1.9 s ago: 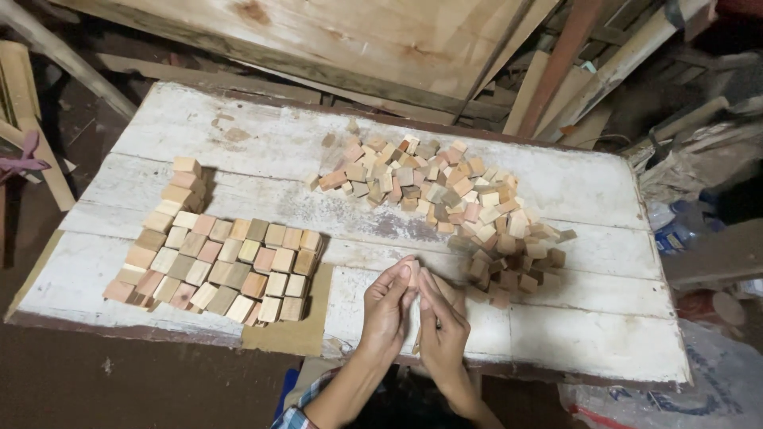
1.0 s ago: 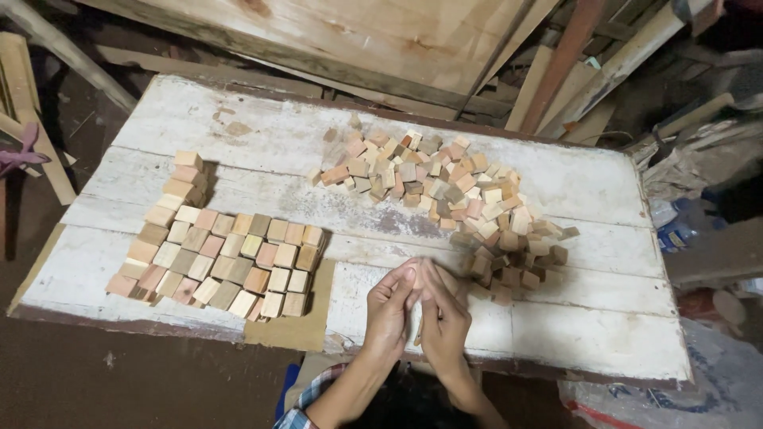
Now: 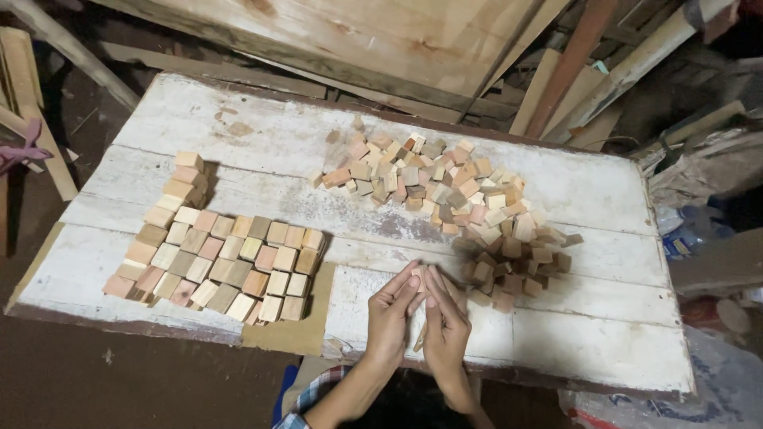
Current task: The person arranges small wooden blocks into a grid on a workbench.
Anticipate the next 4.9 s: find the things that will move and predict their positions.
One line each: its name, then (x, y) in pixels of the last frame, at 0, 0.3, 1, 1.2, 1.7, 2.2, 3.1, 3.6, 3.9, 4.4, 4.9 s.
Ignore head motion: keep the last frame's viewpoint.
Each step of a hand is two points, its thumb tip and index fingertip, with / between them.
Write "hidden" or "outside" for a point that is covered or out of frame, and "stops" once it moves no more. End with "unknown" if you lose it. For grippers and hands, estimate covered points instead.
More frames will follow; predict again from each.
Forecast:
folded brown sandpaper: (427, 307) (426, 302) (422, 296) (422, 297) (425, 301) (367, 275) (348, 274) (499, 321) (503, 311) (461, 301) (445, 304)
pink wooden block: (418, 276) (418, 281) (411, 271) (406, 271) (394, 284) (343, 271) (308, 252) (305, 260) stops
pale tan wooden block: hidden hidden hidden hidden hidden hidden hidden (484, 271) (488, 273) (448, 277) (434, 275)
left hand: (416, 284)/(418, 264) (414, 285)/(415, 267) (407, 275)/(410, 260) (400, 272)/(405, 258) (393, 288)/(391, 266) (340, 288)/(332, 275) (327, 268)/(323, 260) (474, 292)/(477, 261) (490, 287)/(493, 265) (447, 283)/(442, 266) (433, 284)/(430, 263)
right hand: (427, 299)/(426, 274) (428, 291)/(428, 265) (420, 287)/(419, 261) (415, 294)/(412, 271) (436, 289)/(427, 264) (376, 262)/(371, 238) (358, 259)/(354, 235) (519, 309)/(520, 283) (518, 291)/(523, 270) (458, 285)/(460, 261) (445, 292)/(448, 271)

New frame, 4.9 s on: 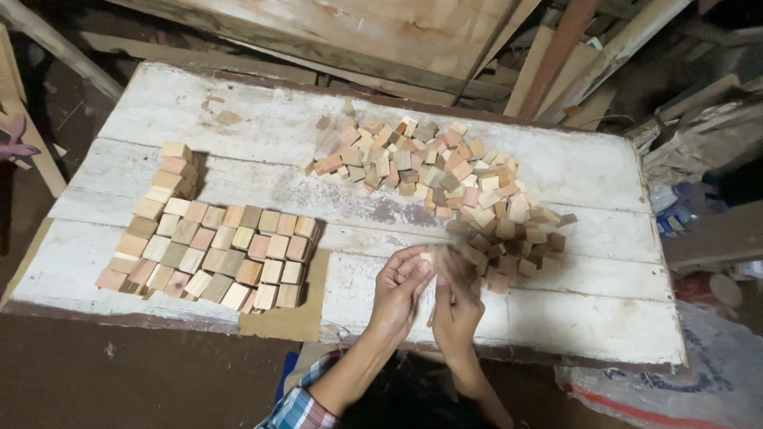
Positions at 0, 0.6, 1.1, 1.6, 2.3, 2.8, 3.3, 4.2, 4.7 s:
folded brown sandpaper: (439, 288) (432, 283) (429, 284) (426, 282) (430, 281) (445, 292) (452, 297) (439, 284) (437, 284)
left hand: (426, 269)/(423, 248) (423, 270)/(420, 249) (419, 263)/(417, 243) (420, 263)/(419, 245) (419, 264)/(418, 245) (432, 278)/(421, 239) (442, 286)/(435, 242) (430, 273)/(426, 251) (426, 273)/(425, 251)
right hand: (438, 276)/(441, 255) (432, 270)/(434, 248) (429, 281)/(425, 258) (425, 279)/(423, 258) (431, 272)/(434, 248) (446, 276)/(439, 255) (455, 283)/(452, 261) (439, 272)/(440, 249) (436, 272)/(436, 251)

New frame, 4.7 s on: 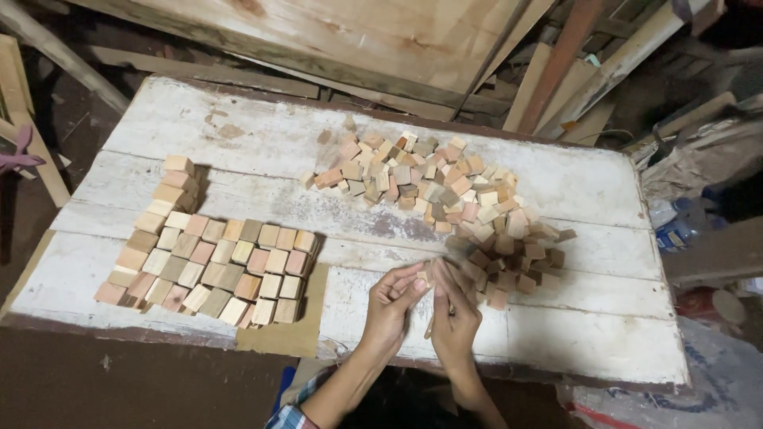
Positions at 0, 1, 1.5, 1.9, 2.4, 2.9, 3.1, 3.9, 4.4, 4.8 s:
folded brown sandpaper: (435, 299) (428, 307) (427, 308) (417, 315) (359, 313) (312, 286) (312, 287) (498, 327) (482, 309) (427, 302)
pale tan wooden block: (424, 276) (423, 271) (419, 275) (410, 279) (341, 300) (292, 275) stops
light brown wooden block: hidden hidden hidden hidden hidden hidden hidden (485, 292) (457, 287) (417, 277)
left hand: (425, 287)/(423, 265) (422, 286)/(421, 265) (418, 288)/(416, 267) (407, 294)/(406, 272) (333, 322)/(326, 303) (300, 317)/(286, 295) (296, 315)/(284, 296) (476, 303)/(473, 283) (457, 302)/(451, 285) (411, 279)/(416, 262)
right hand: (434, 287)/(434, 265) (426, 302)/(425, 279) (425, 295)/(426, 273) (411, 304)/(406, 284) (365, 297)/(361, 268) (318, 272)/(311, 245) (318, 271)/(311, 247) (514, 317)/(516, 294) (495, 295)/(485, 279) (423, 294)/(421, 269)

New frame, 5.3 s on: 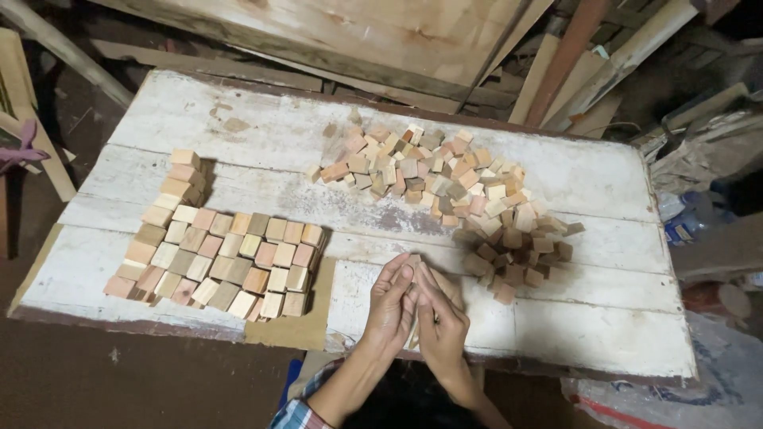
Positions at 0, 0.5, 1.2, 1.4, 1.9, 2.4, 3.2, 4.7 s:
right hand: (421, 297)/(418, 271) (421, 291)/(419, 267) (421, 287)/(424, 261) (425, 290)/(424, 265) (426, 290)/(424, 266) (421, 291)/(423, 272) (416, 279)/(418, 261) (423, 287)/(422, 269)

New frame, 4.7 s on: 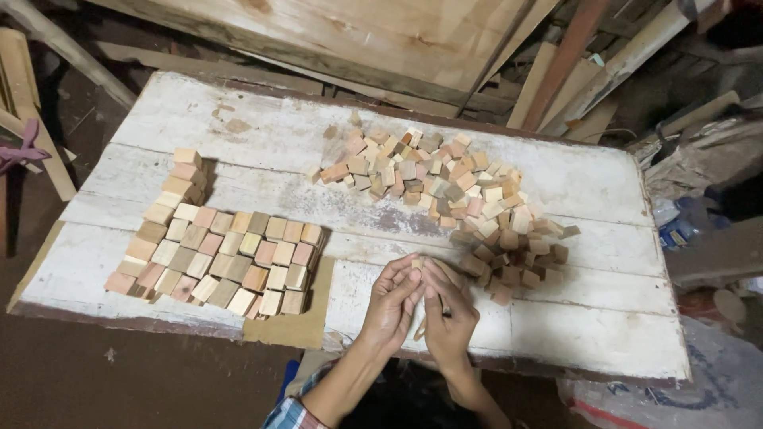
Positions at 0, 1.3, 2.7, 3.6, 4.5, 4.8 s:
folded brown sandpaper: (426, 302) (453, 298) (428, 302) (427, 303) stops
left hand: (416, 277)/(416, 257) (430, 292)/(427, 262) (418, 275)/(419, 253) stops
right hand: (422, 288)/(422, 269) (461, 279)/(456, 255) (424, 291)/(423, 270) (423, 291)/(422, 271) (425, 296)/(425, 278) (428, 293)/(427, 279)

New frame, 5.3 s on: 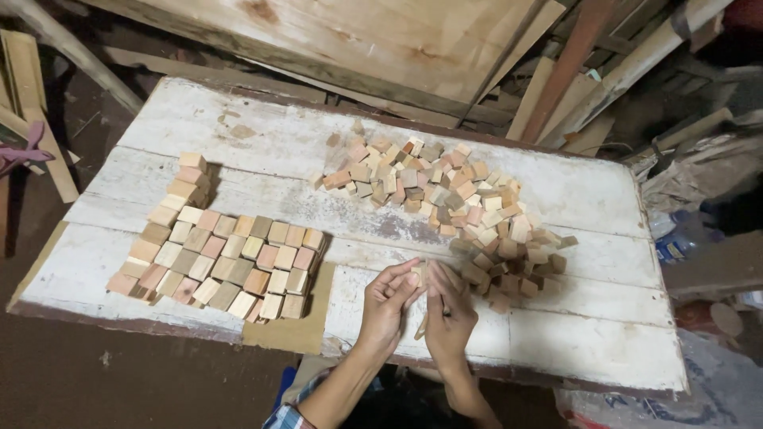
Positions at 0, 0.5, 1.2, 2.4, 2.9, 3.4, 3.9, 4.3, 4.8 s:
folded brown sandpaper: (428, 302) (428, 301) (425, 309) (338, 315) (315, 314) (433, 324) (497, 306) (472, 304) (433, 295)
light brown wooden block: (418, 275) (419, 276) (420, 272) (313, 298) (292, 292) (298, 299) stops
cream wooden block: hidden hidden hidden hidden hidden (476, 269) (488, 269) (461, 267) (425, 272)
left hand: (416, 282)/(418, 262) (416, 281)/(417, 261) (415, 280)/(417, 259) (303, 319)/(299, 312) (291, 321)/(288, 315) (413, 315)/(414, 305) (478, 285)/(481, 254) (463, 274)/(459, 255) (425, 275)/(424, 261)
right hand: (428, 288)/(428, 270) (427, 288)/(425, 271) (421, 298)/(420, 280) (342, 302)/(337, 271) (321, 295)/(317, 269) (446, 306)/(438, 289) (510, 299)/(511, 278) (475, 294)/(474, 269) (433, 282)/(434, 260)

